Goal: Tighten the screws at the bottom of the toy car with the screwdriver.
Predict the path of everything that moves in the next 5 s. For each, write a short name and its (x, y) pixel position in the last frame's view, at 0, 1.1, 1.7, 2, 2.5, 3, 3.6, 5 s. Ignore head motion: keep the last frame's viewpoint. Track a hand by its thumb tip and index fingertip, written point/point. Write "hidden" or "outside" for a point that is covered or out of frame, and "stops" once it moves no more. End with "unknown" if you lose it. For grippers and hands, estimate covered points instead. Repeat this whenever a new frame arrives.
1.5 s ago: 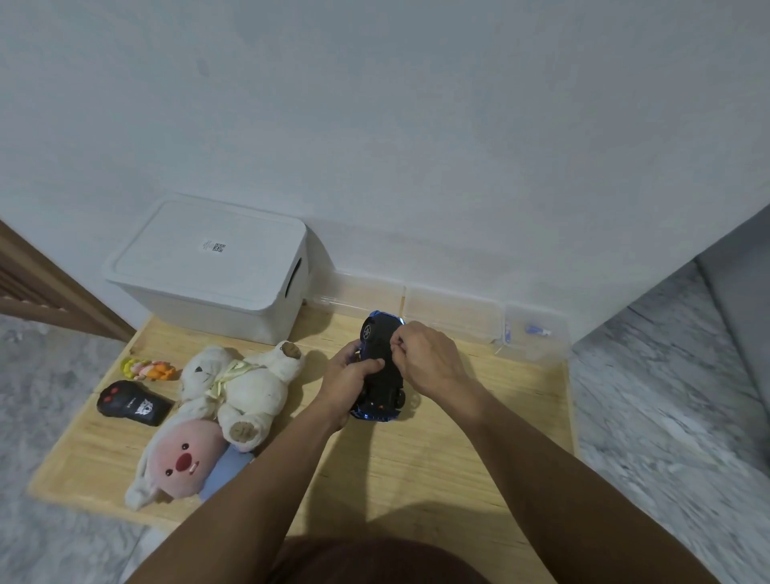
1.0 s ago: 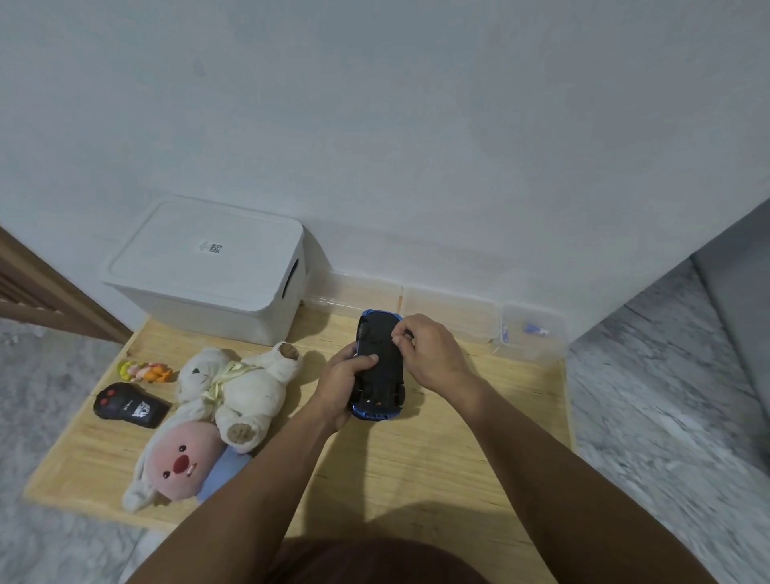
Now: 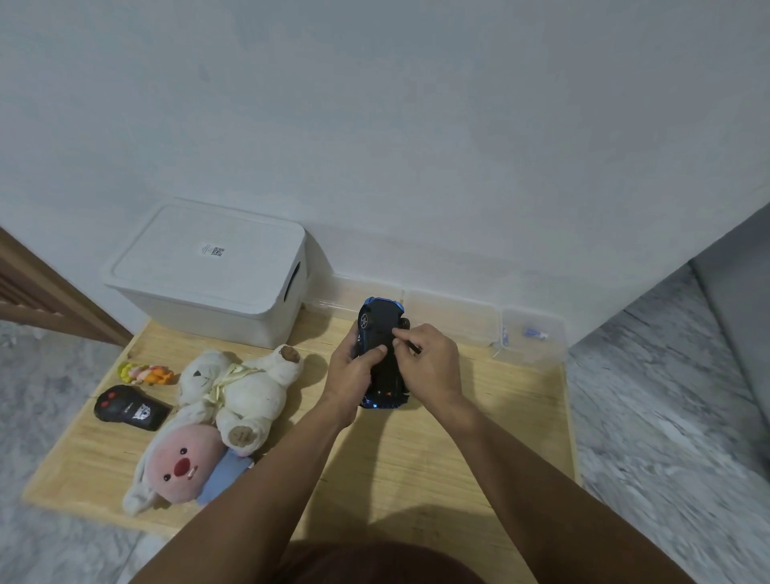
small screwdriver: (411, 346) (438, 307) (411, 300) (409, 302) (409, 302) (400, 304) (406, 302) (396, 308)
left hand: (384, 350)/(386, 320) (379, 343)/(363, 307) (390, 331)/(383, 303) (391, 328)/(382, 301) (392, 327)/(383, 299) (392, 330)/(387, 303) (388, 329)/(384, 303) (392, 338)/(384, 311)
right hand: (397, 340)/(391, 329) (437, 310)/(424, 295) (411, 290)/(420, 279) (406, 291)/(416, 283) (408, 290)/(419, 284) (408, 296)/(400, 288) (399, 294)/(406, 289) (393, 301)/(384, 289)

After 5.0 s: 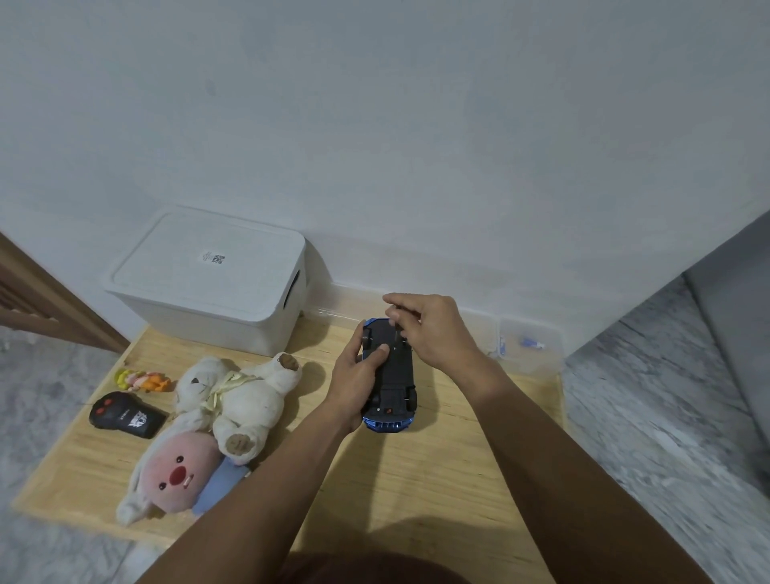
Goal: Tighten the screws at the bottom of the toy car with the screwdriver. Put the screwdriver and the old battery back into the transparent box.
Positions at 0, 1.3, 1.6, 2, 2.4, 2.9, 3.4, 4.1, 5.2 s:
blue toy car: (389, 374) (389, 375) (388, 394) (387, 406) (385, 413) stops
small screwdriver: (395, 317) hidden hidden hidden (436, 398) (406, 333) (384, 347) (365, 305) (365, 305)
left hand: (390, 346)/(383, 320) (371, 346)/(389, 343) (370, 389)/(381, 370) (386, 391)/(381, 373) (378, 356)/(368, 347) (347, 299)/(348, 312) (341, 290)/(345, 312) (345, 287)/(342, 295) (384, 351)/(379, 299)
right hand: (393, 310)/(384, 298) (391, 352)/(382, 371) (404, 382)/(391, 390) (405, 402)/(401, 409) (434, 386)/(432, 375) (407, 329)/(407, 323) (387, 338)/(386, 328) (401, 323)/(400, 317) (432, 341)/(435, 311)

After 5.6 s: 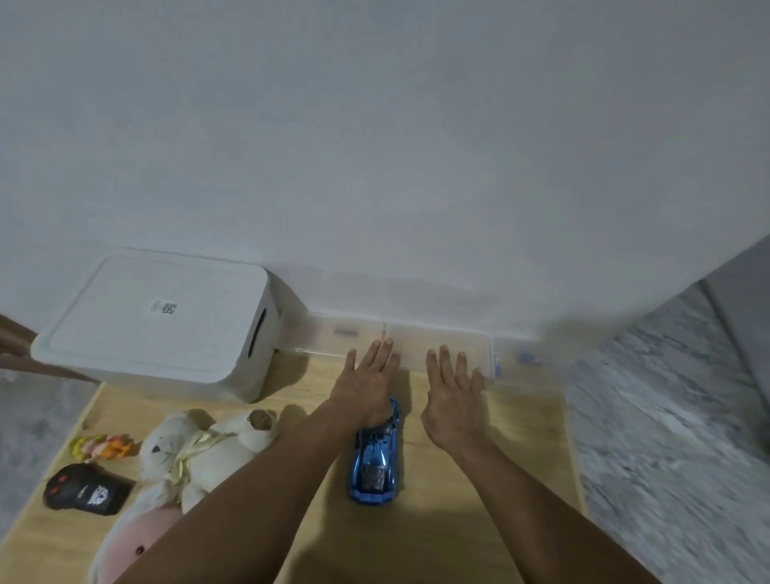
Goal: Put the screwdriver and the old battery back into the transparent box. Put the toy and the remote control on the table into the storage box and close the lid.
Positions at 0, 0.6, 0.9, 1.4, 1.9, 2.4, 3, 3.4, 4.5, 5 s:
white storage box lid: (156, 312) (156, 312) (156, 312) (156, 312) (156, 312) (157, 314) (105, 277) (129, 299) (496, 545) outside
left hand: (384, 394)/(396, 345) (421, 409)/(425, 347) (424, 413)/(423, 347) (379, 377)/(385, 348) (194, 399)/(198, 414) (92, 354)/(152, 357) (43, 353)/(114, 357) outside (404, 538)/(405, 504) outside
right hand: (434, 396)/(437, 344) (501, 385)/(507, 360) (494, 403)/(515, 357) (446, 379)/(458, 339) (259, 352)/(264, 351) (225, 353)/(229, 346) (168, 298)/(182, 283) (207, 324)/(224, 314) (594, 577)/(603, 574) outside

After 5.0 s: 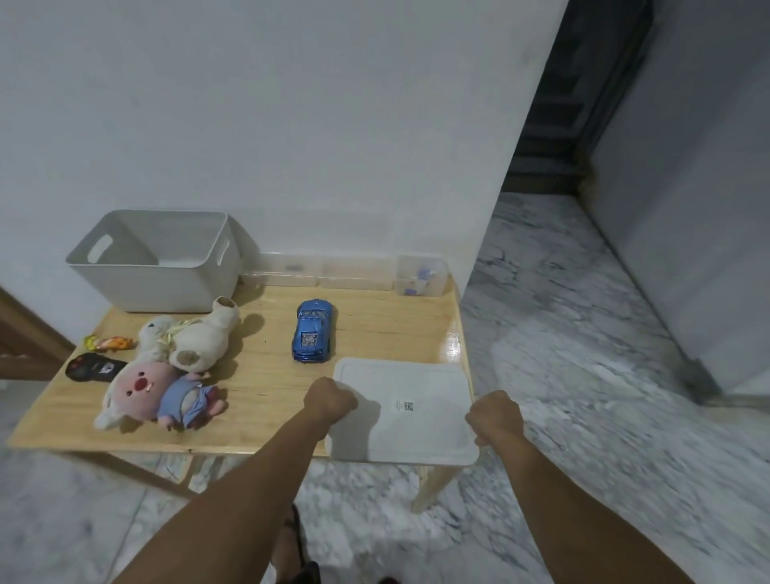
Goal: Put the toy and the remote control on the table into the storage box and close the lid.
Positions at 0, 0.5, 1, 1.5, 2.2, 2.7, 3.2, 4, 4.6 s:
white storage box lid: (402, 409) (398, 411) (373, 396) (373, 396) (373, 396) hidden hidden hidden hidden
pink plush toy in blue outfit: (156, 395) (156, 395) (156, 395) (156, 395) (159, 397) (53, 354) (63, 231) (143, 255) (149, 259)
white teddy bear: (192, 340) (192, 340) (192, 340) (192, 340) (189, 344) (130, 313) (148, 220) (198, 267) (196, 271)
left hand: (351, 404)/(342, 401) (341, 396)/(325, 380) (227, 339)/(225, 350) (136, 352)/(112, 351) (167, 386)/(136, 375) (55, 336)/(55, 323) (75, 216)/(66, 180) (150, 253)/(159, 232) (150, 250)/(153, 241)
right hand: (475, 416)/(478, 415) (463, 405)/(464, 405) (339, 344)/(342, 345) (208, 324)/(207, 324) (175, 352)/(185, 327) (109, 317)/(131, 300) (113, 211)/(152, 203) (179, 262)/(204, 237) (174, 263)/(201, 238)

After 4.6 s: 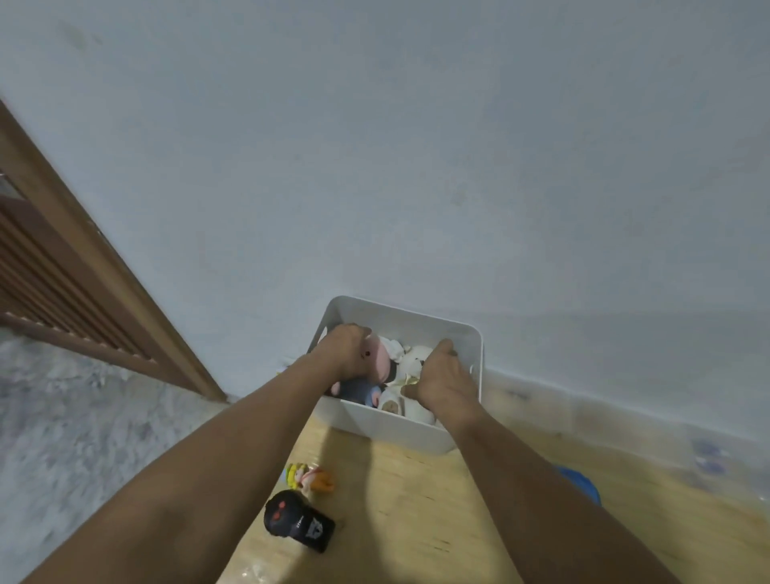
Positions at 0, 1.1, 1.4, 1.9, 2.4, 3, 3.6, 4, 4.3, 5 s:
white teddy bear: (409, 385) (429, 378) stops
black remote control: (298, 520) (306, 521) (302, 519) (283, 512) (297, 387) (414, 375) (421, 384) (419, 389) (408, 396) (405, 403)
small yellow and orange figurine: (309, 478) (304, 481) (302, 477) (290, 452) (351, 353) (463, 358) (465, 351) (472, 346) (448, 352) (392, 355)
left hand: (372, 360)/(367, 338) (340, 537)/(277, 504) (324, 536)/(276, 500) (309, 530)/(261, 485) (321, 423)/(282, 351) (424, 416)/(414, 341) (435, 421)/(420, 345) (424, 418)/(423, 357) (405, 412)/(403, 378) (370, 394)/(374, 391)
right hand: (404, 390)/(438, 357) (309, 489)/(306, 464) (307, 493)/(307, 474) (290, 470)/(287, 461) (349, 379)/(350, 366) (458, 378)/(470, 361) (458, 368)/(462, 355) (468, 361)/(468, 349) (448, 368)/(456, 359) (384, 367)/(398, 364)

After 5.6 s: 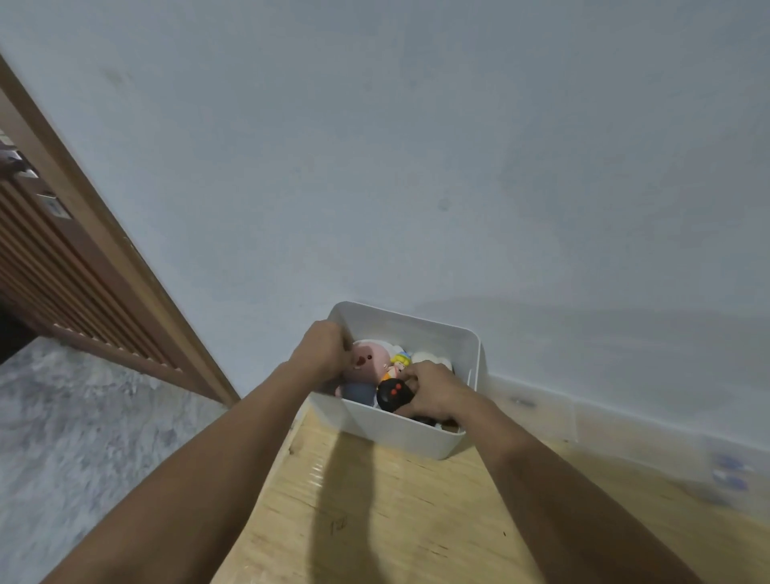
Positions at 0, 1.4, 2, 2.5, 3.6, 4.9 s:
white storage box lid: hidden hidden outside outside outside (386, 360)
black remote control: (402, 397) (431, 404) (431, 404) (431, 404) (431, 404) hidden
left hand: (351, 353)/(347, 351) (372, 360)/(358, 347) (624, 462)/(601, 436) outside (558, 438)/(551, 459) (322, 323)/(322, 324)
right hand: (392, 419)/(394, 384) (443, 393)/(436, 361) (679, 512)/(681, 491) outside outside (472, 351)/(470, 364)

